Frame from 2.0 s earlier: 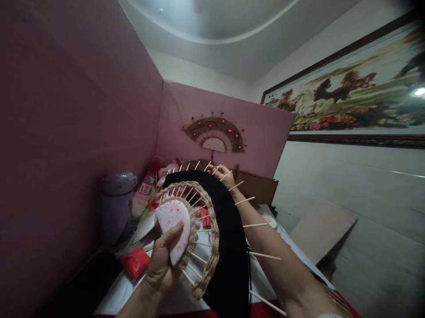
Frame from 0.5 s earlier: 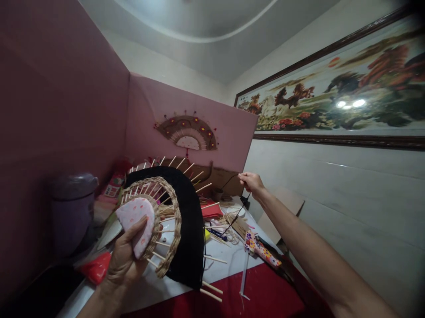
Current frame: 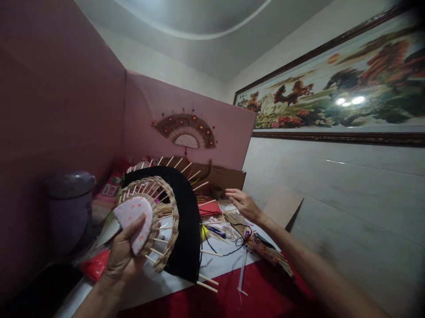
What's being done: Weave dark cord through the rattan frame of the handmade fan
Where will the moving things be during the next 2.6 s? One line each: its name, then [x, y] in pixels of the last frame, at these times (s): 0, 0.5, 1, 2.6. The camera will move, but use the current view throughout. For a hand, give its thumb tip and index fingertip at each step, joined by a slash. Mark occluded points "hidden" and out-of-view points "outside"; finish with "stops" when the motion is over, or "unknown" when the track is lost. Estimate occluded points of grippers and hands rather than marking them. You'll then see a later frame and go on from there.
handmade woven fan with black band: [161, 217] [161, 217] [167, 211] [215, 159]
dark cord: [229, 253] [229, 253] [221, 249] hidden
left hand: [148, 220]/[150, 213] [147, 220]/[150, 213] [155, 219]/[157, 212] [189, 199]/[195, 191]
right hand: [230, 199]/[224, 197] [230, 204]/[244, 215] [229, 255]/[226, 259] [253, 182]/[251, 180]

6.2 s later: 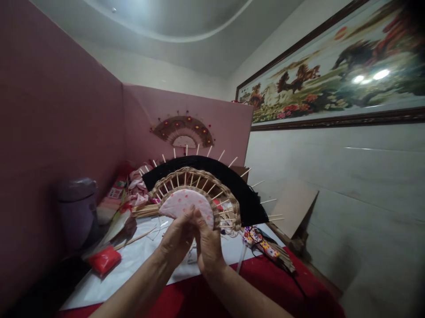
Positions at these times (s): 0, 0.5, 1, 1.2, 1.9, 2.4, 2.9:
handmade woven fan with black band: [196, 188] [175, 204] [165, 221] [168, 225] [170, 229] stops
dark cord: hidden [233, 249] [216, 249] [212, 251] [206, 227] stops
left hand: [194, 207]/[200, 207] [158, 209]/[159, 199] [148, 219]/[154, 212] [151, 221]/[158, 215] [157, 227]/[162, 223] [157, 229]/[161, 224] [156, 229]/[156, 225]
right hand: [198, 212]/[198, 206] [243, 221]/[237, 218] [200, 225]/[203, 234] [200, 220]/[203, 232] [209, 216]/[207, 219] [212, 215]/[209, 216] [212, 215]/[209, 215]

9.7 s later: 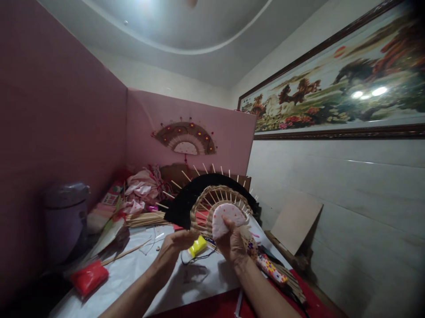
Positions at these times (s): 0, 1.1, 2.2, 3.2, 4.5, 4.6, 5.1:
handmade woven fan with black band: [216, 203] hidden [221, 204] [225, 203] stops
dark cord: [199, 257] [168, 260] [165, 257] [165, 260] [169, 253] stops
left hand: [195, 239]/[197, 235] [167, 224]/[168, 227] [159, 225]/[160, 222] [160, 226]/[163, 221] [159, 230]/[165, 226] [160, 231]/[166, 227] [167, 234]/[172, 233]

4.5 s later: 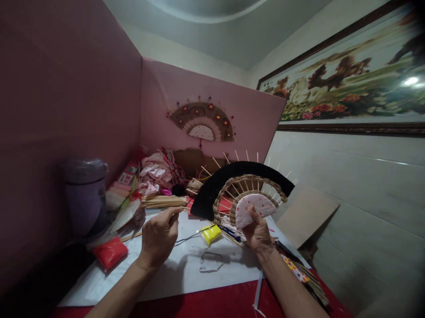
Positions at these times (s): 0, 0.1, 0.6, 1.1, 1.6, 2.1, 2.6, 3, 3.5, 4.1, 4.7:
left hand: [176, 215]/[181, 211] [177, 215]/[182, 211] [184, 219]/[188, 218] [184, 216]/[186, 215] [189, 216]/[187, 216] [186, 215]/[181, 217] [182, 211]/[181, 215] [185, 219]/[183, 216] [180, 216]/[180, 215] [182, 219]/[182, 217] [182, 216]/[179, 212]

